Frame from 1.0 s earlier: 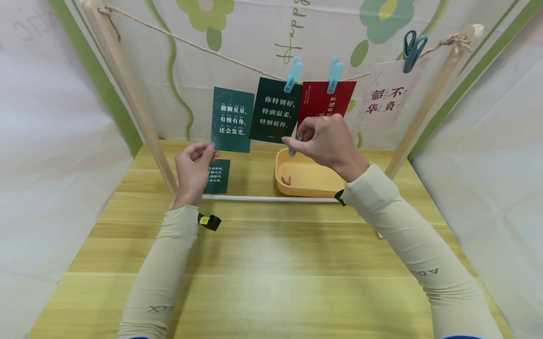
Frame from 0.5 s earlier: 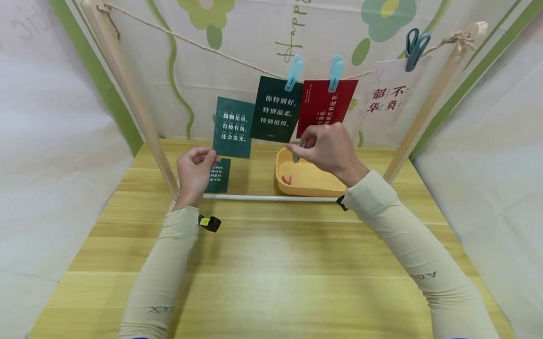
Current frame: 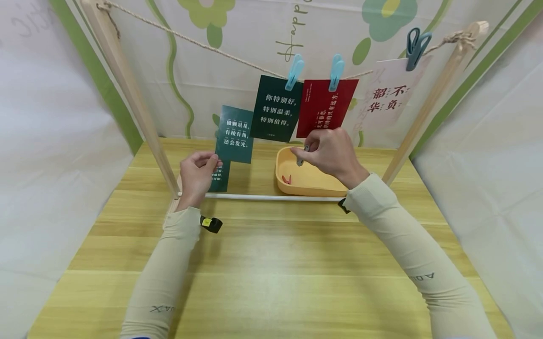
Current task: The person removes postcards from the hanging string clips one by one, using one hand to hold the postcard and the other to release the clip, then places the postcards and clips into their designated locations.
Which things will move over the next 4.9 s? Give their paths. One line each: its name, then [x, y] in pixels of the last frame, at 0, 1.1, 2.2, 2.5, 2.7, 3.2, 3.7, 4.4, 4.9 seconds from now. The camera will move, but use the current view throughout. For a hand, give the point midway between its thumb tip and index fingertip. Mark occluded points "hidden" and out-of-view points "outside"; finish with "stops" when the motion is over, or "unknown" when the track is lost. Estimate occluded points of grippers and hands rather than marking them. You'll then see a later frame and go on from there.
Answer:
teal postcard with white text (做颗星星): [235, 135] [240, 148] [242, 164] [243, 167] [244, 169] [245, 170] [248, 176] stops
small gray clip: [301, 158] [307, 167] [306, 173] [306, 174] [304, 175] [307, 175] [307, 175] [294, 181] [294, 181]
left hand: [216, 154] [222, 164] [228, 176] [230, 178] [231, 178] [231, 181] [229, 182] [230, 172] [233, 167]
right hand: [299, 149] [307, 159] [302, 171] [302, 172] [301, 172] [302, 173] [303, 173] [301, 167] [296, 163]

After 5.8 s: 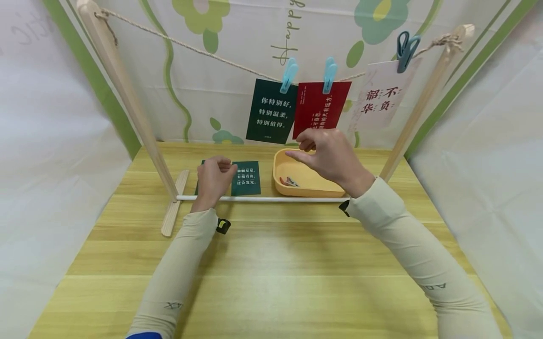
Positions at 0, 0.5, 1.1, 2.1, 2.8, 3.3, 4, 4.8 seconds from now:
left hand: [233, 164] [236, 157] [240, 151] [245, 138] [248, 139] [244, 139] stops
right hand: [291, 149] [295, 135] [300, 114] [299, 91] [296, 78] [292, 65] [288, 60] [285, 71]

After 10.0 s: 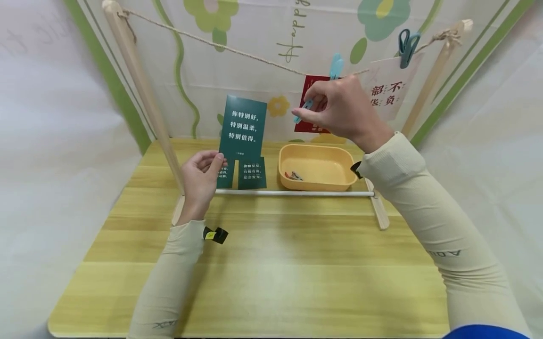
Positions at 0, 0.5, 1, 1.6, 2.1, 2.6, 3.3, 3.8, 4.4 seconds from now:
dark green postcard with white text (你特别好): [243, 128] [238, 135] [233, 142] [232, 159] [226, 171] [221, 183] [210, 196] [208, 205] [205, 213]
light blue clothespin: [302, 113] [300, 117] [302, 125] [302, 132] [302, 138] [302, 145] [306, 154] [306, 159] [307, 163]
left hand: [220, 154] [215, 159] [211, 166] [210, 184] [205, 198] [200, 209] [188, 221] [184, 229] [181, 236]
right hand: [302, 108] [300, 113] [301, 122] [301, 132] [300, 136] [300, 145] [304, 154] [304, 159] [305, 164]

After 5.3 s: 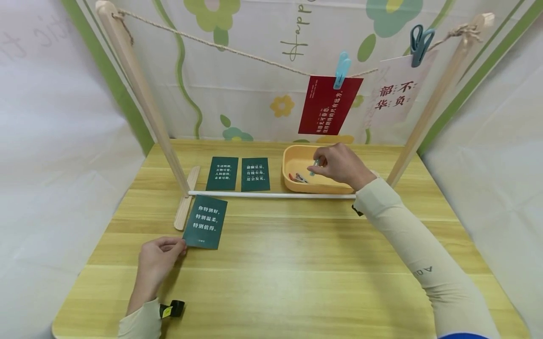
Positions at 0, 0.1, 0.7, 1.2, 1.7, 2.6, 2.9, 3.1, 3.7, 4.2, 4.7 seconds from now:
dark green postcard with white text (你特别好): [204, 222] [205, 222] [209, 223] [221, 229] stops
left hand: [182, 245] [181, 246] [180, 249] [181, 244] [186, 234] [198, 221] [201, 216] [203, 213] [209, 206] [216, 201] [219, 198]
right hand: [313, 167] [313, 168] [315, 168] [316, 166] [315, 164] [319, 167] [321, 166] [322, 166] [326, 166] [332, 166] [340, 161]

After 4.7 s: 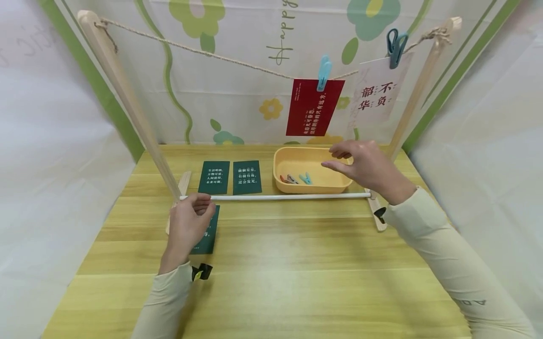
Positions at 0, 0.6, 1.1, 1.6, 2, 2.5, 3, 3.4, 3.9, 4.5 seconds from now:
left hand: [210, 201] [225, 191] [237, 179] [252, 168] [260, 160] [270, 152] [278, 143] [286, 134] [292, 133] [290, 133]
right hand: [328, 161] [331, 153] [334, 147] [335, 137] [336, 126] [336, 109] [333, 84] [331, 70] [329, 59] [321, 57]

